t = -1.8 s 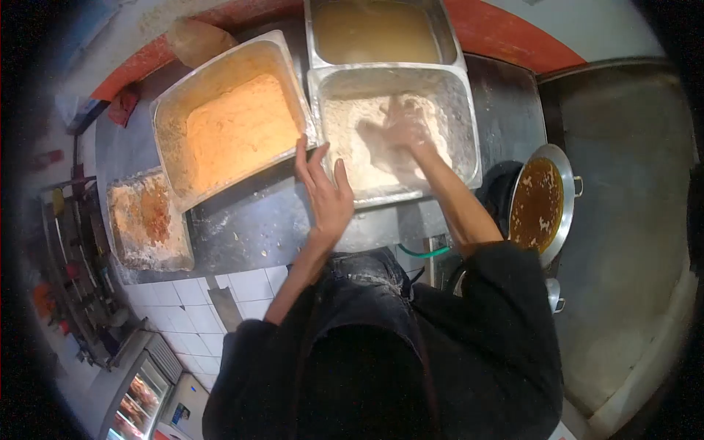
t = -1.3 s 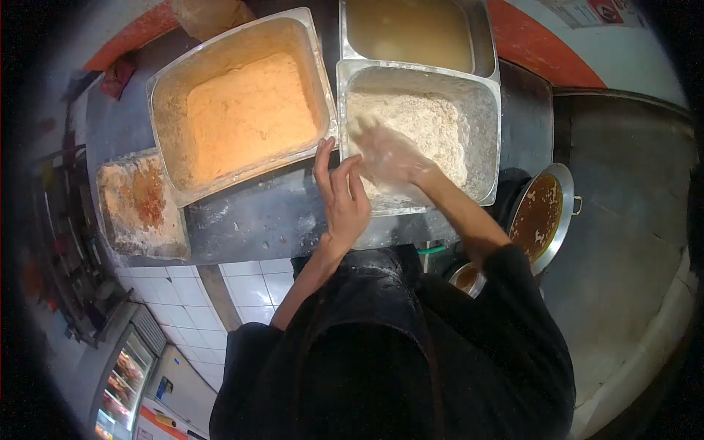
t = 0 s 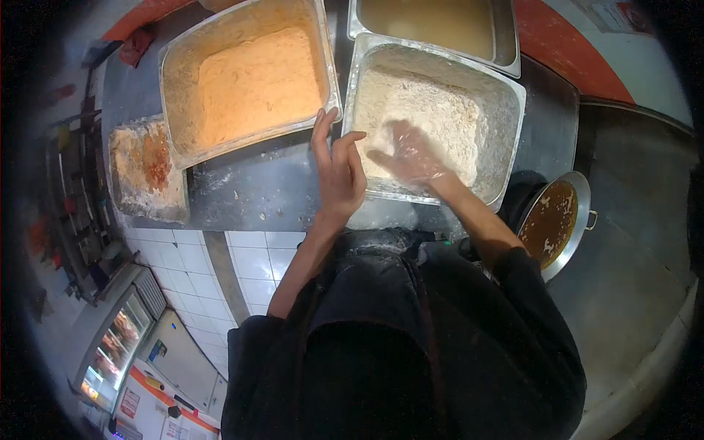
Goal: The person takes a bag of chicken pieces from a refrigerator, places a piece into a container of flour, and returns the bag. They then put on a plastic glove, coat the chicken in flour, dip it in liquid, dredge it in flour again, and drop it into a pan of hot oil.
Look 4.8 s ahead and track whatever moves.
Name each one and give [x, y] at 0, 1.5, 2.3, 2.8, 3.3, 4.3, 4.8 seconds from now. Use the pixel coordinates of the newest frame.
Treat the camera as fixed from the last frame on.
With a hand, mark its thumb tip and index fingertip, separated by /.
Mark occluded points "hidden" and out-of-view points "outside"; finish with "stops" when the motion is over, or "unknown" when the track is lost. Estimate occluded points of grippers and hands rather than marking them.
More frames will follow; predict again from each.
chicken drumstick: hidden hidden [387, 135] [375, 151] [398, 144] [440, 132] [418, 92]
right hand: [380, 155]/[402, 118] [373, 149]/[387, 132] [376, 152]/[380, 137] [371, 166]/[376, 146] [376, 161]/[392, 151] [433, 134]/[450, 123] [433, 106]/[442, 100]

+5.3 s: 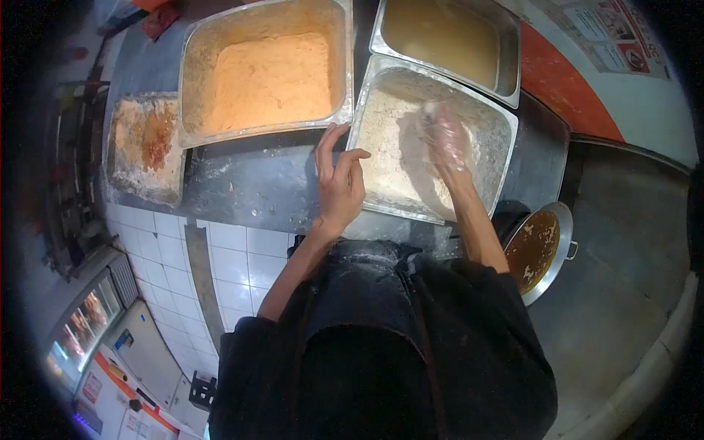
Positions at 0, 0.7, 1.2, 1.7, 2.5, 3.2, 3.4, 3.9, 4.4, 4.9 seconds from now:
chicken drumstick: [431, 115] [475, 42] [475, 52] [414, 144] [414, 144] [395, 166] [393, 163] [388, 153] [374, 166] [381, 163]
right hand: [427, 113]/[430, 112] [498, 49]/[502, 46] [491, 58]/[496, 58] [369, 162]/[372, 147] [402, 188]/[414, 171] [392, 175]/[397, 157] [376, 171]/[393, 149] [384, 171]/[385, 153] [367, 175]/[380, 150] [368, 167]/[372, 143]

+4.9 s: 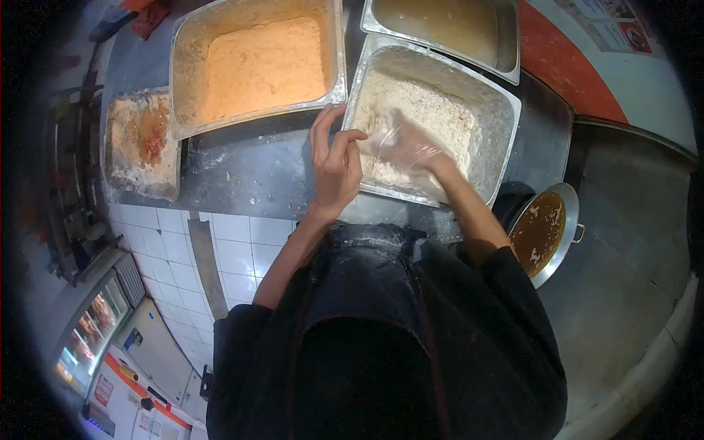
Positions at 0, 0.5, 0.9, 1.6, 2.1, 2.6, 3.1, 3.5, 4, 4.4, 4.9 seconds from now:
chicken drumstick: [380, 143] [375, 151] [380, 134] [377, 116] [386, 151] [382, 146] [386, 150] [398, 141] [411, 131] [435, 134] [438, 127]
right hand: [366, 147]/[369, 124] [369, 162]/[372, 148] [374, 150]/[369, 141] [359, 145]/[363, 121] [379, 161]/[390, 143] [380, 144]/[397, 129] [382, 162]/[386, 144] [378, 154]/[393, 140] [451, 119]/[456, 115] [430, 138]/[438, 136] [438, 131]/[447, 122]

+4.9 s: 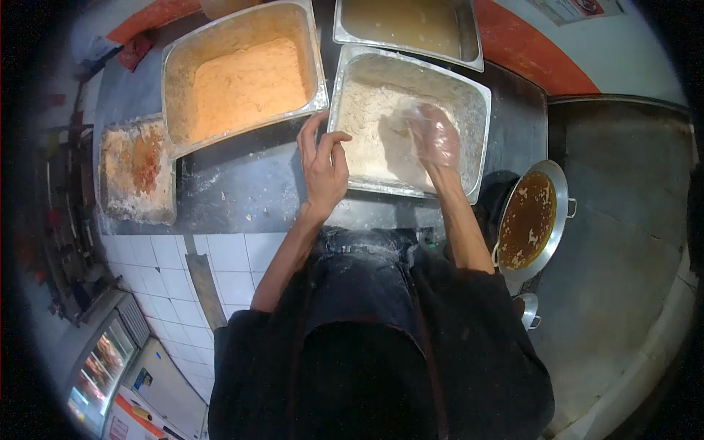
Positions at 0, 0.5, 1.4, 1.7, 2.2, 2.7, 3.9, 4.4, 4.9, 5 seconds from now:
chicken drumstick: [415, 119] [414, 120] [530, 236] [535, 237] [535, 237] hidden hidden hidden hidden hidden
clear plastic glove: hidden hidden hidden hidden hidden hidden [300, 402] [227, 384] [98, 229] [95, 233]
left hand: [337, 144]/[346, 139] [339, 145]/[350, 142] [345, 148]/[356, 142] [353, 150]/[359, 139] [351, 153]/[357, 142] [389, 289]/[400, 275] [307, 401]/[309, 404] [230, 385]/[227, 383] [225, 340]/[229, 340] [249, 332]/[254, 331]
right hand: [415, 123]/[423, 115] [408, 114]/[417, 111] [530, 235]/[533, 235] [538, 245]/[543, 244] [557, 300]/[559, 294] [450, 265]/[457, 245] [306, 408]/[309, 406] [226, 391]/[217, 383] [96, 225]/[95, 223] [92, 235]/[90, 228]

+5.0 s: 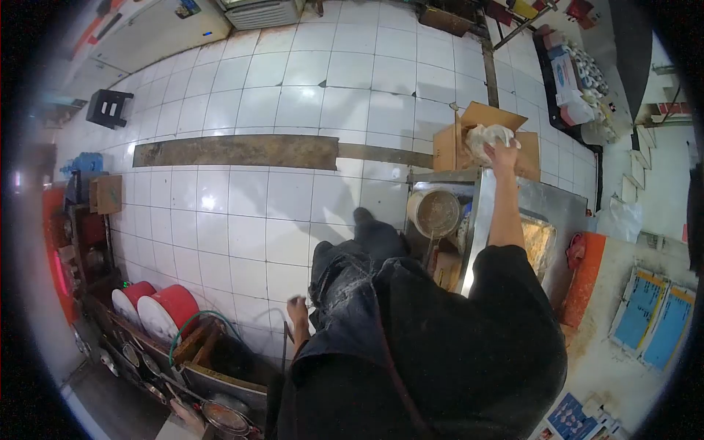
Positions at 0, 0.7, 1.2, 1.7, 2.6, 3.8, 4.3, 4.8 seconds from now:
left hand: [302, 295]/[298, 294] [307, 301]/[311, 303] [200, 250]/[202, 252] [188, 229]/[194, 233] [93, 179]/[95, 182] [68, 152]/[70, 155] [71, 145]/[72, 147] [51, 147]/[52, 149]
right hand: [490, 138]/[494, 134] [272, 180]/[278, 180] [187, 160]/[193, 158] [131, 145]/[133, 145] [137, 102]/[140, 102] [84, 105]/[86, 105] [65, 115]/[67, 114] [69, 105]/[71, 104]

